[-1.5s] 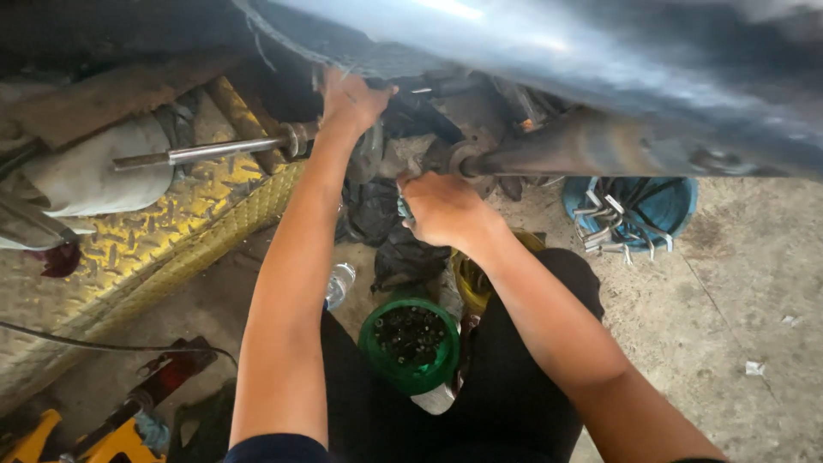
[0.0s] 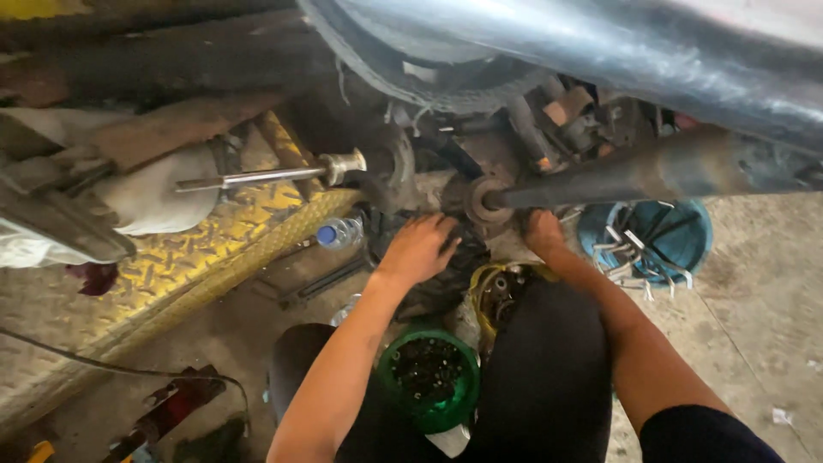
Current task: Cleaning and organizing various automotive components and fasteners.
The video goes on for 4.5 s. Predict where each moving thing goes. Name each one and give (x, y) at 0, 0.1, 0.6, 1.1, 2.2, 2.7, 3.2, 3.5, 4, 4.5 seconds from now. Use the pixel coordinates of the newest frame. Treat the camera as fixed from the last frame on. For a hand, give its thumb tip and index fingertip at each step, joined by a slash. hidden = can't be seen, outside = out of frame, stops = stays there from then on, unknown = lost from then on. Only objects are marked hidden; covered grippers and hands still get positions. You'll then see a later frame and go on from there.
blue-grey cleaning rag: hidden hidden hidden hidden hidden hidden hidden hidden (390, 224) (343, 230)
flat grey metal mount bracket: hidden hidden hidden hidden hidden hidden hidden hidden (390, 263) (317, 216)
left hand: (456, 241)/(451, 220) (455, 242)/(451, 221) (455, 244)/(448, 221) (451, 244)/(443, 218) (451, 254)/(438, 232) (454, 262)/(438, 236) (457, 256)/(441, 234) (482, 249)/(470, 240) (411, 240)/(452, 241) (277, 202)/(345, 171)
right hand: (531, 221)/(534, 222) (532, 224)/(536, 223) (538, 222)/(546, 213) (529, 233)/(540, 230) (575, 241)/(580, 229) (634, 145)/(628, 126) (626, 156)/(618, 143) (650, 190)/(644, 174) (379, 250)/(364, 200) (329, 293)/(313, 241)

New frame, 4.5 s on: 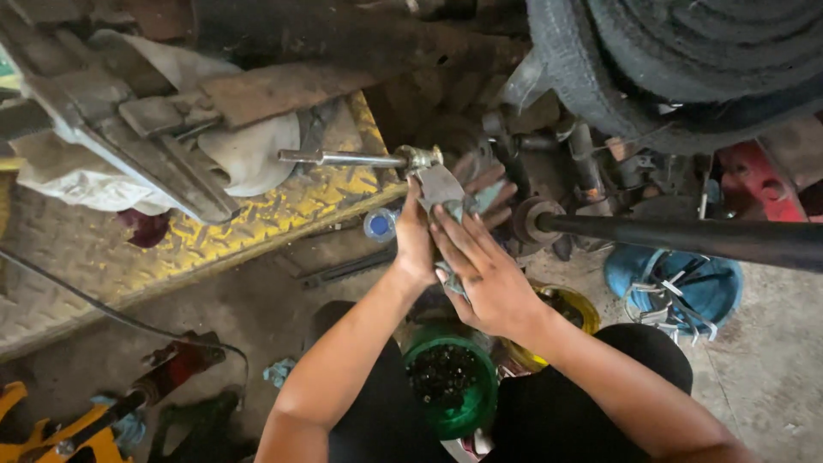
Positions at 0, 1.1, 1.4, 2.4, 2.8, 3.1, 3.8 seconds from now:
blue-grey cleaning rag: (471, 212) (453, 242) (474, 238) (433, 207) (435, 208) (413, 227) (446, 263)
flat grey metal mount bracket: (440, 193) (436, 190) (436, 191) (428, 187) (435, 235) (426, 183) (437, 185)
left hand: (410, 171)/(474, 156) (406, 167)/(459, 143) (399, 165)/(462, 157) (416, 173)/(472, 156) (424, 175)/(478, 160) (396, 162)/(467, 135) (413, 163)/(481, 142)
right hand: (441, 269)/(436, 217) (452, 238)/(459, 184) (460, 229)/(464, 193) (428, 224)/(428, 166) (435, 208)/(434, 165) (419, 245)/(396, 209) (448, 262)/(421, 217)

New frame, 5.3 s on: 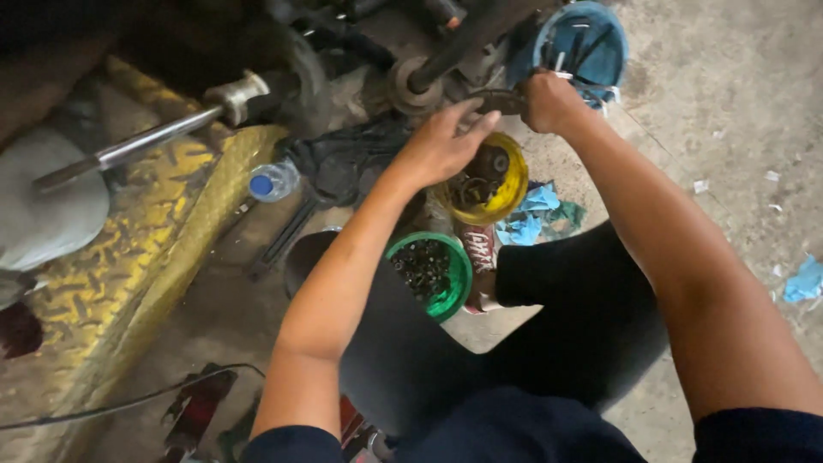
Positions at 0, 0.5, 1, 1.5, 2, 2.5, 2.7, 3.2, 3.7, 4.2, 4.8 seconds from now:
blue-grey cleaning rag: hidden hidden hidden hidden (504, 98) (503, 79) (487, 70) (489, 49) (486, 52) (484, 38) (470, 41)
large round rubber-and-metal bushing: (492, 161) (492, 161) (492, 161) (492, 161) (492, 161) (497, 124) (499, 119) (502, 65) (479, 73) (484, 42) (468, 57)
left hand: (501, 117)/(486, 102) (472, 145)/(436, 109) (340, 209)/(332, 191) (381, 222)/(368, 203) (483, 151)/(471, 130) (474, 154)/(471, 110) (480, 150)/(472, 105) (486, 89)/(467, 50) (432, 42)/(467, 53) (425, 11)/(463, 21) (425, 21)/(454, 24)
right hand: (525, 108)/(528, 102) (512, 107)/(519, 97) (492, 102)/(484, 93) (474, 92)/(466, 96) (505, 112)/(509, 90) (491, 86)/(503, 54) (483, 77)/(500, 46) (496, 59)/(496, 38) (476, 59)/(466, 43) (497, 57)/(496, 33) (488, 74)/(480, 47)

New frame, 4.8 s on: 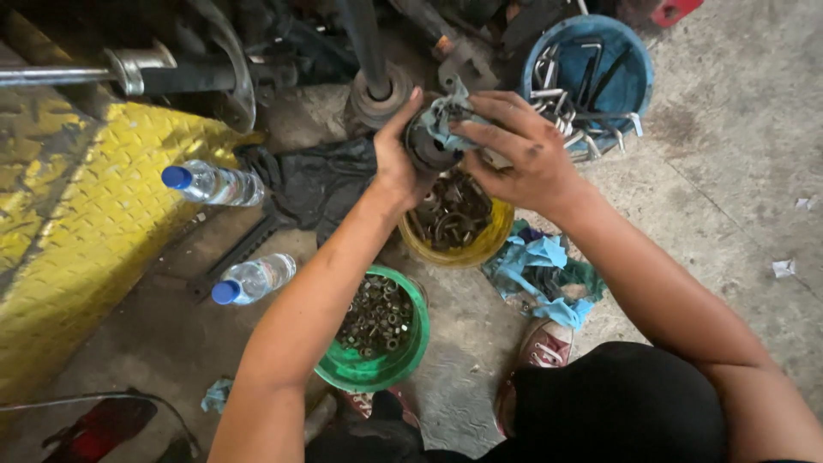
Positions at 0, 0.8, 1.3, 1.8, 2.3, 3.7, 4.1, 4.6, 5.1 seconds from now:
blue-grey cleaning rag: (449, 118) (435, 113) (480, 70) (456, 87) (461, 91) (487, 163) (477, 131) (456, 220) (472, 198)
large round rubber-and-metal bushing: (431, 141) (413, 114) (449, 126) (428, 123) (430, 120) (455, 117) (388, 117) (435, 147) hidden
left hand: (413, 94)/(442, 97) (392, 73)/(423, 79) (432, 90)/(455, 76) (408, 85)/(433, 73) (411, 85)/(426, 68) (487, 127)/(470, 83) (431, 120)/(431, 85) (476, 147)/(448, 113) (475, 191)/(483, 164)
right hand: (469, 149)/(456, 126) (460, 148)/(450, 115) (487, 93)/(493, 60) (475, 123)/(459, 84) (474, 128)/(469, 90) (489, 125)/(482, 151) (496, 111)/(485, 141) (458, 233)/(459, 219) (481, 207)/(499, 199)

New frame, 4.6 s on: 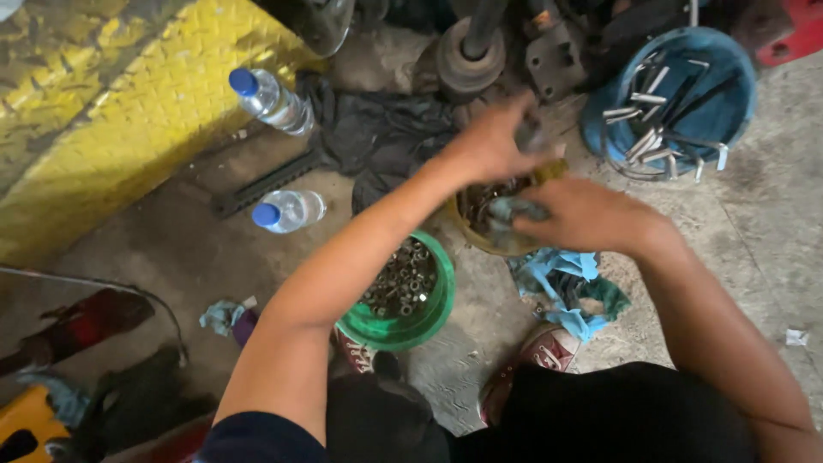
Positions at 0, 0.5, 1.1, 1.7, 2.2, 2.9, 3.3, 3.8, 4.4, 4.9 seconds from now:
blue-grey cleaning rag: (514, 213) (536, 196) (544, 178) (544, 184) (552, 181) (590, 90) (585, 78) (595, 97) (580, 137) (486, 163)
large round rubber-and-metal bushing: (530, 132) hidden hidden hidden hidden (520, 226) stops
shiny metal ring bearing: hidden hidden hidden hidden hidden (537, 116) (552, 128) (571, 142) hidden hidden
left hand: (551, 146)/(530, 103) (518, 191)/(535, 167) (511, 172)/(514, 170) (520, 185)/(525, 182) (541, 172)/(532, 156) (579, 145)/(582, 122) (556, 101)/(564, 85) (552, 126)/(567, 122) (544, 149)/(552, 132) (480, 174)/(482, 128)
right hand: (515, 227)/(514, 213) (546, 208)/(562, 205) (556, 185)/(567, 178) (555, 193)/(564, 183) (562, 192)/(570, 183) (612, 109)/(633, 89) (615, 104)/(626, 74) (604, 119)/(595, 112) (567, 169)/(600, 123) (500, 172)/(493, 144)

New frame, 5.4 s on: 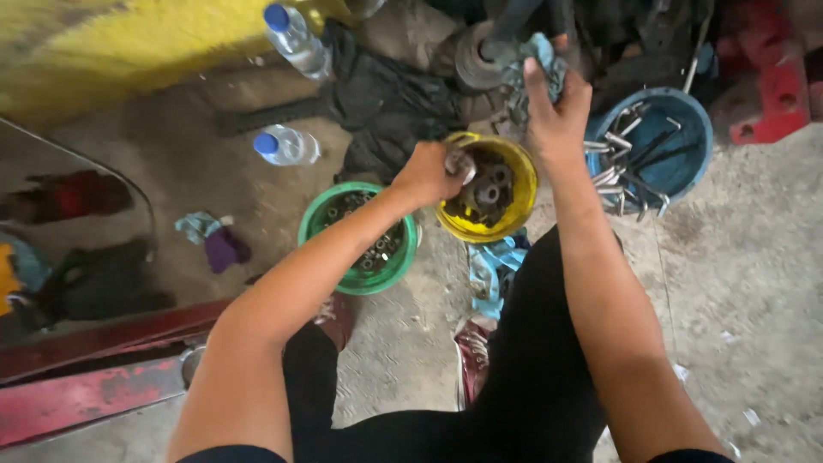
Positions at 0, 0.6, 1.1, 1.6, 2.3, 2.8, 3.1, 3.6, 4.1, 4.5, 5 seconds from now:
blue-grey cleaning rag: (536, 71) (505, 87) (534, 87) (527, 78) (478, 99) (499, 122) (516, 122) (538, 123) (539, 114) (543, 112) (547, 104)
left hand: (470, 169)/(467, 154) (473, 207)/(478, 200) (490, 206)/(500, 203) (487, 114)/(490, 100) (483, 121)/(481, 127) (493, 120)/(498, 104) (506, 116)/(506, 116) (492, 174)/(495, 167) (491, 165)/(493, 161) (490, 93)/(530, 144) (516, 174)/(515, 170)
right hand: (532, 64)/(536, 75) (502, 93)/(514, 86) (522, 89)/(538, 94) (517, 86)/(528, 74) (489, 93)/(495, 99) (516, 98)/(515, 97) (539, 88)/(545, 97) (555, 84)/(561, 103) (548, 86)/(552, 94) (556, 81)/(559, 93) (561, 77)/(565, 90)

